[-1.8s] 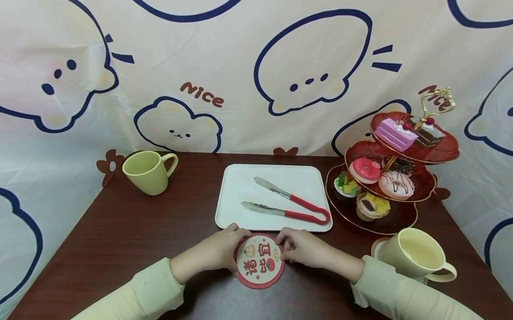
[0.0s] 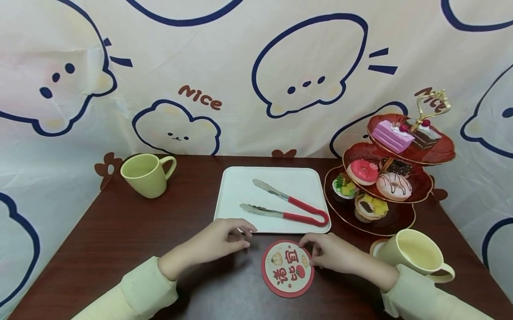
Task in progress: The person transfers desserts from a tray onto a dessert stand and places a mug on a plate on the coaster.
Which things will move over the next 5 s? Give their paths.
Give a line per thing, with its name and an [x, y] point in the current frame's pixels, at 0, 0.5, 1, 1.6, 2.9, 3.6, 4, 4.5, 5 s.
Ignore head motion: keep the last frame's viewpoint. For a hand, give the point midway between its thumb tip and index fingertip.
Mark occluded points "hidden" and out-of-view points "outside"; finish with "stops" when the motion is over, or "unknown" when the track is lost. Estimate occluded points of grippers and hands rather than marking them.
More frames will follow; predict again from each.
round red-rimmed coaster: [288, 268] [297, 268] [305, 268] [312, 269] [321, 268] [327, 269] stops
left hand: [247, 239] [232, 222] [213, 209] [186, 187] [121, 172] [134, 173] [138, 171] stops
right hand: [298, 257] [306, 254] [311, 253] [317, 253] [327, 253] [332, 253] stops

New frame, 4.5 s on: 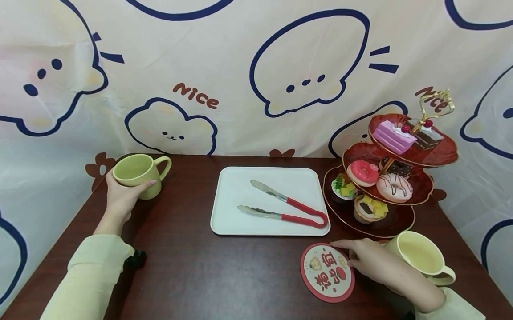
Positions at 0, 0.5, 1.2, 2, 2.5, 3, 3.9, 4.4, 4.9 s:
light green mug: [138, 176] [139, 176] [138, 177] [148, 183] hidden hidden [195, 206] [203, 210] [220, 216]
left hand: [131, 171] [131, 170] [131, 173] [143, 178] unknown
right hand: [332, 256] [332, 255] [330, 254] [327, 240] [325, 237] [323, 229] [309, 219] [304, 217] [301, 216]

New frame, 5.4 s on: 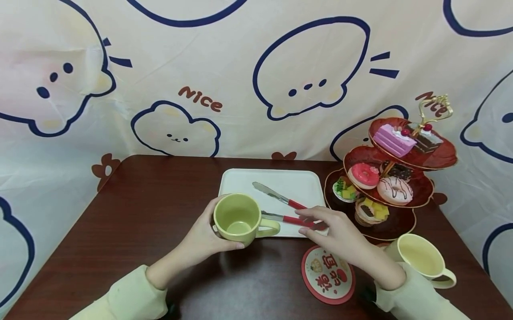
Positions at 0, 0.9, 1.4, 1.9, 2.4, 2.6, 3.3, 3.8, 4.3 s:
light green mug: [238, 220] [260, 220] [270, 217] [284, 222] [298, 228] [301, 232] [317, 242] [327, 248] [334, 251]
left hand: [233, 220] [255, 220] [264, 217] [259, 210] [233, 196] [223, 193] [207, 192] [200, 190] unknown
right hand: [293, 222] [282, 230] [293, 227] [306, 229] [319, 235] [324, 240] [341, 251] [353, 258] [360, 264]

